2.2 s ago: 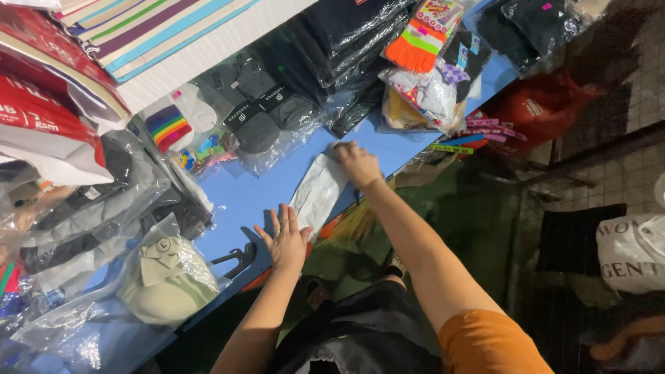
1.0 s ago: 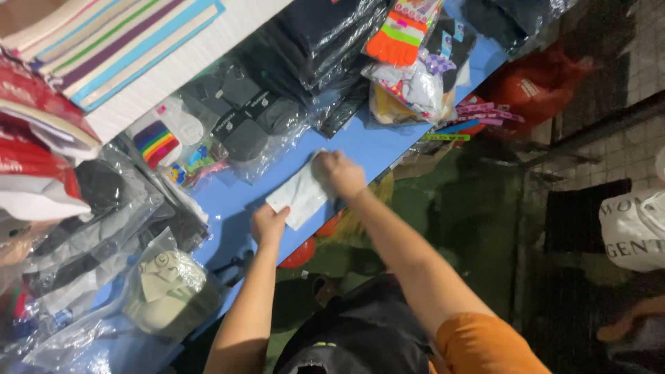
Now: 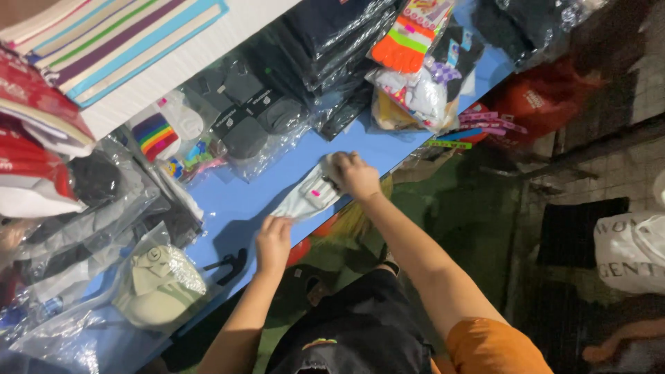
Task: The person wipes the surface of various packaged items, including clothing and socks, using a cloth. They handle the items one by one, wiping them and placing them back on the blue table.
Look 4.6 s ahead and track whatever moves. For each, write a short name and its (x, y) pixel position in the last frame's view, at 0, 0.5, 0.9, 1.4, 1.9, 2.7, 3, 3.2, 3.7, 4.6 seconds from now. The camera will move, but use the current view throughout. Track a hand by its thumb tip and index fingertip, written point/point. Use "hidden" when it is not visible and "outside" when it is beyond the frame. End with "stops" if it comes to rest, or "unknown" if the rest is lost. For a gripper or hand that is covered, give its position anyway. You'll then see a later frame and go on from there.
beige wiping cloth: (335, 166) (431, 231) (447, 228) (404, 247) (358, 252) (313, 165) (322, 193) (316, 195) (347, 256) (310, 173)
long white packet with pink sticker: (311, 194) (421, 82) (382, 52) stops
bagged rainbow-striped socks: (155, 132) (155, 132) (155, 132) (172, 162) (280, 204) (297, 217) (296, 219) (293, 214) (290, 208) (285, 218)
left hand: (285, 222)/(285, 219) (382, 101)/(385, 85) (343, 97)/(356, 70) (206, 174)/(163, 161) (277, 228)/(274, 215) (297, 259)/(296, 242) (293, 260)/(298, 241) (294, 256)/(298, 239) (297, 243)/(298, 234) (287, 241)/(261, 221)
right hand: (339, 170)/(339, 155) (436, 230)/(440, 215) (453, 227)/(457, 213) (407, 246)/(409, 230) (364, 252)/(367, 236) (314, 176)/(310, 159) (332, 190)/(325, 175) (320, 206)/(322, 188) (352, 258)/(353, 243) (310, 186)/(306, 172)

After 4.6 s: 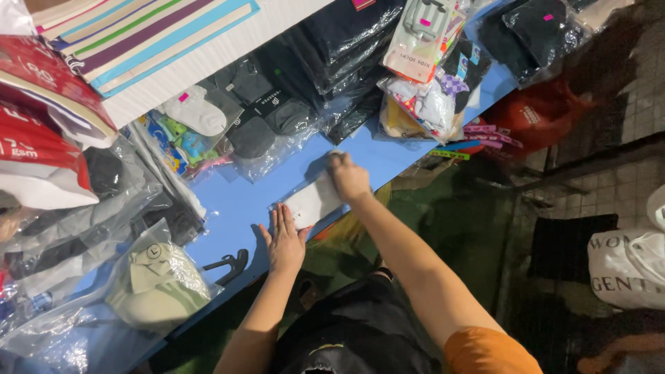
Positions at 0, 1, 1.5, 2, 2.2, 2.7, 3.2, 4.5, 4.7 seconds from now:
beige wiping cloth: (336, 160) (354, 175) (387, 241) (387, 246) (380, 247) (378, 246) (347, 209) (313, 223) (335, 193)
bagged rainbow-striped socks: (313, 202) (316, 182) (408, 10) (408, 25) stops
bagged small white socks: (196, 111) (196, 111) (196, 111) (196, 111) (205, 126) (218, 125) (314, 193) stops
left hand: (309, 228)/(284, 206) (311, 188)/(304, 176) (408, 43)/(415, 18) (246, 118)/(215, 115) (223, 132)/(181, 144) (232, 152)/(199, 140) (305, 216)/(280, 190) (305, 241)/(281, 214) (309, 236)/(279, 215)
right hand: (334, 173)/(332, 159) (356, 188)/(355, 171) (391, 249)/(388, 229) (393, 248)/(391, 234) (390, 243)/(387, 234) (405, 233)/(381, 228) (360, 200)/(350, 187) (328, 235)/(319, 223) (346, 209)/(334, 194)

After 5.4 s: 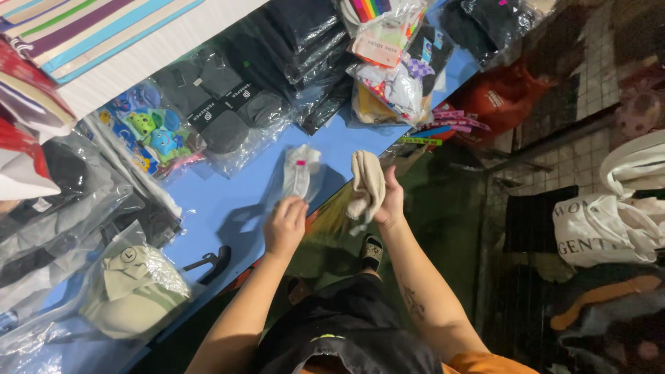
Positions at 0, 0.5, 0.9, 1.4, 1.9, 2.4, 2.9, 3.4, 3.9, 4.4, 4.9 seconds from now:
beige wiping cloth: (365, 187) (307, 170) (319, 142) (294, 150) (281, 190) (285, 188) (287, 191) (351, 172) (377, 234) (351, 201) (318, 163)
bagged small white socks: (298, 173) (289, 187) (296, 183) (294, 187) (297, 174) (299, 178) (301, 176) (305, 177) (303, 174) (285, 184) (282, 188)
left hand: (305, 209)/(303, 208) (275, 208)/(248, 192) (294, 218)/(272, 197) (289, 219)/(265, 199) (281, 224)/(246, 196) (269, 222)/(243, 197) (287, 228)/(250, 196) (302, 211)/(268, 182) (300, 164)/(311, 143) (282, 200)/(257, 168) (290, 211)/(282, 182)
right hand: (386, 167)/(362, 161) (312, 171)/(321, 142) (310, 167)/(293, 146) (299, 161)/(288, 154) (290, 217)/(270, 205) (282, 213)/(268, 200) (292, 215)/(274, 203) (353, 184)/(338, 173) (380, 222)/(381, 208) (355, 192)/(356, 178) (323, 175)/(309, 161)

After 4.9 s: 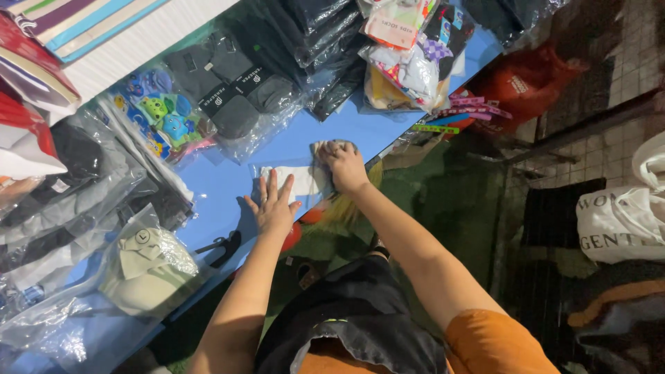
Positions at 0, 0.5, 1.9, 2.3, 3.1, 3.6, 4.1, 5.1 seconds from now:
beige wiping cloth: (328, 155) (373, 219) (414, 207) (382, 226) (283, 194) (343, 153) (340, 171) (408, 195)
bagged small white socks: (291, 181) (292, 178) outside stops
bagged blue-green cartoon socks: (163, 116) (163, 116) (163, 116) (160, 127) (305, 202) (293, 211) (305, 206) (310, 175)
left hand: (299, 204)/(291, 174) (284, 190)/(263, 172) (210, 130)/(205, 137) (178, 136)/(195, 135) (296, 226)/(268, 202) (300, 222)/(267, 198) (283, 207)/(272, 193) (294, 200)/(294, 184)
right hand: (333, 167)/(318, 153) (377, 237)/(364, 223) (421, 204)/(414, 191) (387, 220)/(379, 207) (279, 223)/(271, 196) (348, 173)/(339, 148) (346, 199)/(331, 177) (427, 192)/(413, 178)

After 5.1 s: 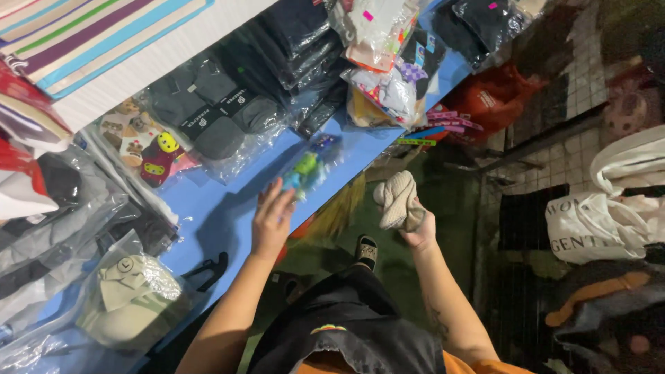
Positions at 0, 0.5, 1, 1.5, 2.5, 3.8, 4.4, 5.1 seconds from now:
beige wiping cloth: (398, 201) (320, 171) (260, 195) (316, 141) (291, 217) (424, 207) (421, 203) (380, 132)
bagged blue-green cartoon socks: (310, 168) (287, 197) (310, 177) (291, 191) (307, 183) (320, 157) outside (386, 2)
left hand: (290, 206)/(290, 191) (271, 195)/(229, 187) (288, 222)/(264, 206) (295, 220)/(250, 199) (276, 202)/(245, 190) (304, 195)/(307, 183) outside (297, 123)/(293, 115)
right hand: (415, 197)/(402, 184) (338, 159)/(339, 144) (276, 198)/(261, 184) (321, 150)/(316, 132) (299, 241)/(279, 230) (435, 204)/(428, 197) (431, 210)/(424, 203) (371, 154)/(384, 121)

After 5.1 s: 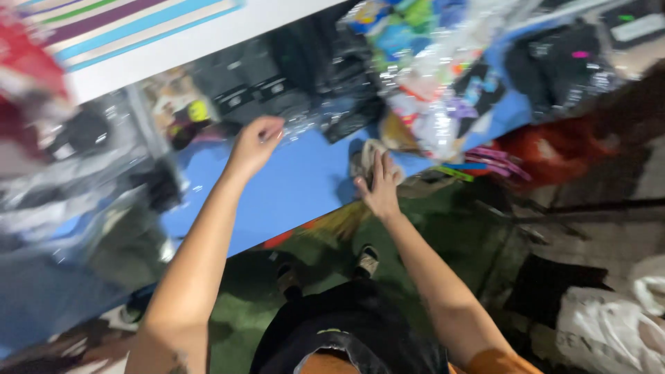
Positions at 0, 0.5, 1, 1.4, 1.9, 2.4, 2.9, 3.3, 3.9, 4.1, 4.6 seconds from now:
beige wiping cloth: (371, 161) (239, 220) (302, 286) (349, 272) (259, 226) (244, 163) (229, 130) (283, 140) (273, 180) (238, 214) (258, 237)
bagged dark gray socks: (250, 91) (250, 91) (239, 113) (231, 133) (243, 203) (251, 193) (248, 188) (251, 192) (254, 207) stops
left hand: (282, 134)/(280, 124) (210, 180)/(200, 170) (242, 141)/(202, 152) (235, 170)/(224, 158) (230, 239)/(203, 211) (251, 233)/(223, 207) (246, 202)/(225, 179) (253, 191)/(223, 166) (250, 171)/(249, 156) (252, 167)/(254, 155) (252, 172)/(255, 155)
right hand: (356, 182)/(379, 151) (243, 239)/(237, 208) (309, 291)/(303, 275) (375, 269)/(359, 265) (264, 245)/(261, 223) (241, 185)/(223, 165) (222, 147)/(210, 122) (284, 156)/(281, 132) (270, 204)/(259, 181) (241, 237)/(221, 219) (270, 255)/(250, 242)

